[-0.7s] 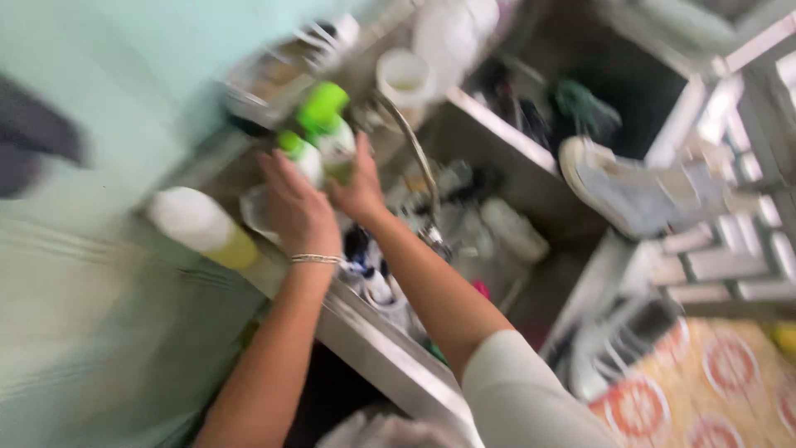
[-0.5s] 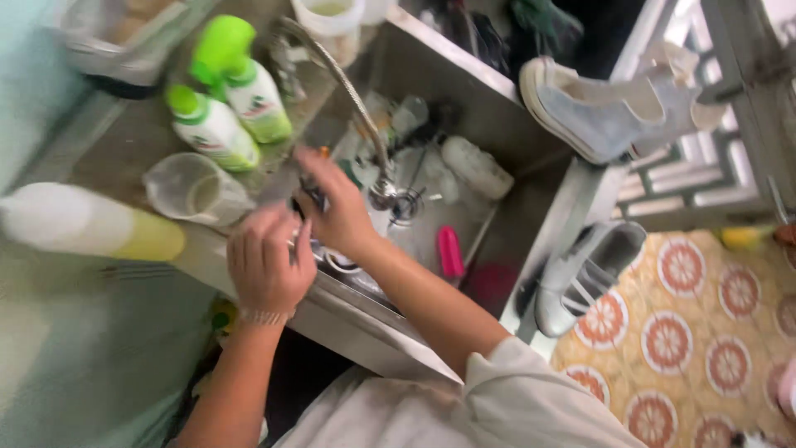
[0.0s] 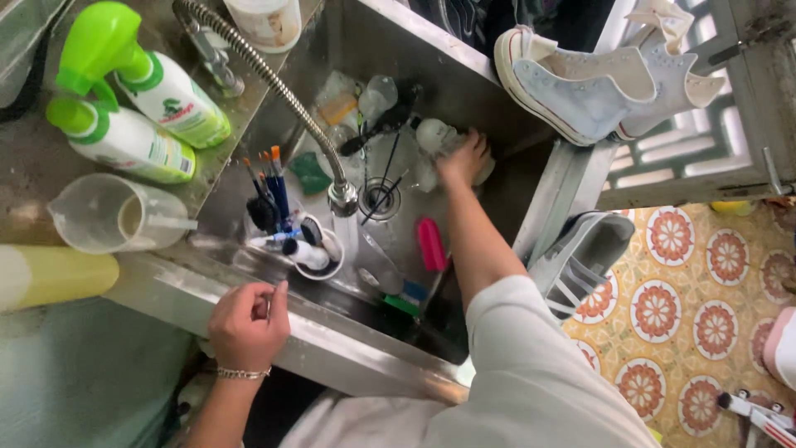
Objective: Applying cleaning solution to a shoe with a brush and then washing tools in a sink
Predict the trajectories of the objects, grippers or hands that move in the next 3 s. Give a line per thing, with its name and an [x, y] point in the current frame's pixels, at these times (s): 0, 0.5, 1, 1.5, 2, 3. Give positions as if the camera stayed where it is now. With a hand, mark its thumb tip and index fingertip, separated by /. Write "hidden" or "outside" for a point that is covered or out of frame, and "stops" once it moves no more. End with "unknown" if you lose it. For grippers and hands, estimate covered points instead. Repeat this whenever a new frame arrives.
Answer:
white translucent plastic bottle: [450, 147] [398, 196] [405, 226] [405, 226] [405, 226] [393, 226]
bunch of white shoelaces: hidden [467, 151] [458, 159] [391, 165] [352, 235] [254, 244]
left hand: [282, 284]/[272, 298] [279, 279]/[270, 294] [285, 279]/[278, 293] [281, 272]/[272, 285] [282, 271]/[271, 281] [279, 272]/[273, 289]
right hand: [439, 156]/[471, 133] [433, 181]/[426, 170] [433, 165]/[457, 153] [383, 164]/[381, 164] [354, 190]/[355, 212] [376, 242]/[376, 199]

